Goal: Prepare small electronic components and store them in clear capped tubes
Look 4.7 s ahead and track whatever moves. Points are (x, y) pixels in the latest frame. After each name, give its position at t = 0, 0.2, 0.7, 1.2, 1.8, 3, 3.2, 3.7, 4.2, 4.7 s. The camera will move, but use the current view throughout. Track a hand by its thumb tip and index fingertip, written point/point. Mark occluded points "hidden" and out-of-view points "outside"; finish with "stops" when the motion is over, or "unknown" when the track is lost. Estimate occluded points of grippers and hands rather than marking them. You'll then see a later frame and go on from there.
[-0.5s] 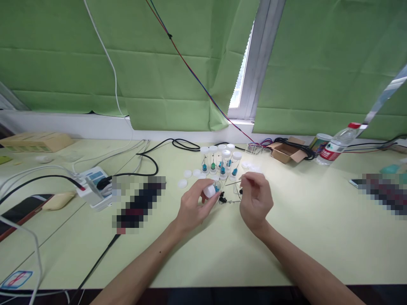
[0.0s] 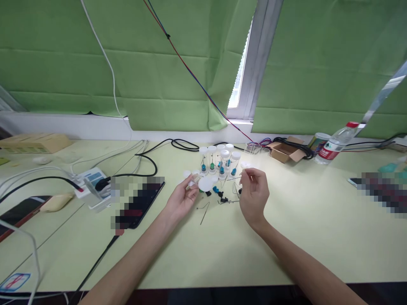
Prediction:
clear tube with white cap: (206, 186) (204, 181) (213, 192) (213, 191) (214, 191) (207, 193) (208, 193) (208, 197) (208, 198) (208, 201)
thin metal pin: (233, 179) (233, 179) (232, 180) (226, 188) (223, 184) hidden hidden hidden hidden hidden
left hand: (193, 177)/(192, 175) (194, 178)/(193, 177) (207, 181)/(205, 173) (216, 196)/(219, 183) (217, 196)/(220, 184) (205, 179)/(201, 187) (204, 181)/(201, 189) (199, 186)/(199, 192) (197, 182)/(200, 192) (196, 183)/(199, 193)
right hand: (244, 174)/(244, 172) (243, 174)/(243, 172) (241, 175)/(241, 174) (238, 186)/(237, 183) (229, 186)/(224, 183) (210, 203)/(207, 189) (210, 204)/(206, 191) (209, 205)/(206, 193) (209, 206)/(206, 192) (207, 211)/(203, 193)

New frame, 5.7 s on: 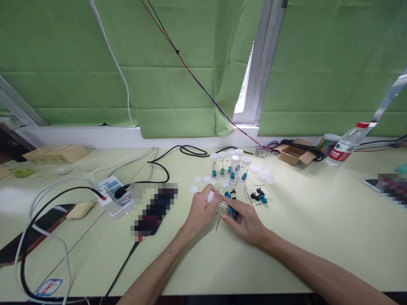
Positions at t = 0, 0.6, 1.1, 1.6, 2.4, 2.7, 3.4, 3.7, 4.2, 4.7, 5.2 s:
clear tube with white cap: (222, 205) (222, 202) (223, 201) (244, 180) (255, 162) stops
left hand: (218, 192)/(216, 200) (213, 190)/(215, 184) (206, 186)/(215, 194) (219, 193)/(220, 203) (220, 193)/(216, 205) (219, 192)/(216, 205) (218, 192)/(215, 203) (217, 191)/(214, 202) (217, 191)/(214, 202) (231, 185)/(225, 194) (234, 189)/(230, 198)
right hand: (224, 216)/(219, 198) (222, 213)/(222, 201) (223, 212)/(223, 203) (239, 186)/(243, 184) (249, 167)/(252, 163) (248, 168)/(249, 161) (278, 166)/(286, 158) (268, 169)/(277, 160) (270, 170)/(271, 167) (269, 170)/(271, 170) (263, 173)/(266, 176)

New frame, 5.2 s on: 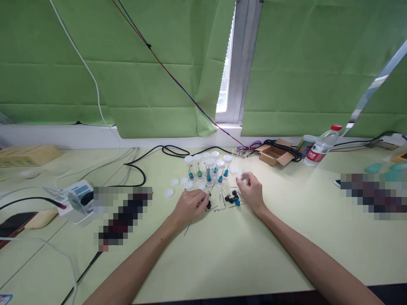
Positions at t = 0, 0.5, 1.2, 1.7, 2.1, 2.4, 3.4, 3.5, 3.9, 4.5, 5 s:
left hand: (207, 196)/(203, 205) (212, 204)/(212, 202) (211, 203)/(211, 208) (210, 205)/(210, 208) (205, 202)/(210, 209) (209, 201)/(211, 203) (213, 203)/(216, 206) (212, 202)/(215, 206) (210, 204)/(217, 207) (212, 205)/(216, 210) (210, 200)/(215, 203)
right hand: (238, 178)/(242, 181) (241, 179)/(255, 168) (228, 193)/(226, 196) (228, 193)/(225, 195) (227, 193)/(225, 196) (227, 193)/(225, 196) (221, 206)/(218, 205) (221, 209)/(219, 210) (221, 210)/(224, 213) (219, 209)/(220, 211) (225, 209)/(221, 212)

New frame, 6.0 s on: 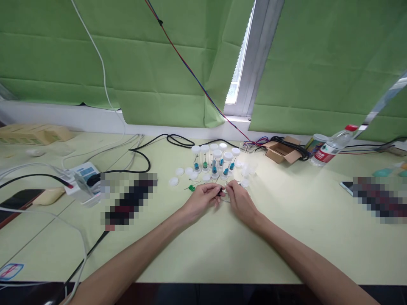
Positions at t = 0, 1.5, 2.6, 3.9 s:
small black component: (220, 191) (221, 201) (220, 195) (217, 190)
left hand: (223, 187)/(226, 191) (226, 192)/(227, 200) (221, 188)/(223, 194) (219, 186)/(222, 188)
right hand: (229, 187)/(229, 194) (223, 193)/(226, 201) (228, 189)/(226, 195) (221, 194)/(215, 186)

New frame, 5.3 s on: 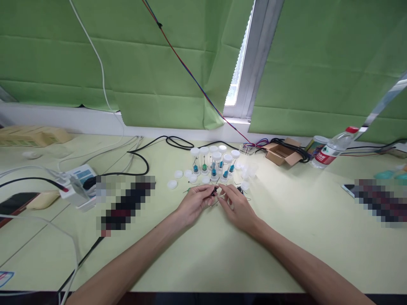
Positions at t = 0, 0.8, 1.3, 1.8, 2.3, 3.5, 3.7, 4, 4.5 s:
small black component: (214, 191) (205, 181) (209, 185) (209, 185) (215, 194) (219, 198) (218, 197) (216, 195) (216, 194)
thin metal pin: hidden hidden hidden hidden (231, 186) (224, 192) stops
left hand: (216, 187)/(219, 188) (204, 178)/(206, 176) (208, 182)/(211, 180) (209, 182)/(211, 181) (217, 189)/(217, 189) (221, 194)/(221, 194) (220, 193)/(219, 193) stops
right hand: (221, 199)/(217, 186) (216, 205)/(214, 206) (213, 205)/(213, 209) (215, 203)/(213, 208) (235, 186)/(235, 183) (230, 194)/(226, 193) (229, 193)/(227, 192) (229, 193)/(227, 192) (227, 196)/(221, 194)

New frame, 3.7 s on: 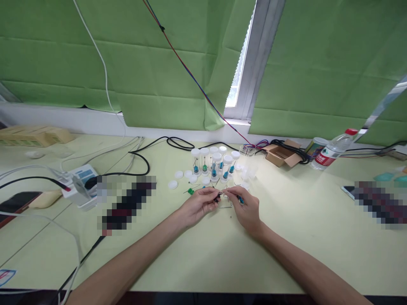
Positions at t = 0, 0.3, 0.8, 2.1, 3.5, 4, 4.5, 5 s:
small black component: (218, 197) (216, 196) (216, 195) (216, 189) (214, 188) (214, 190) stops

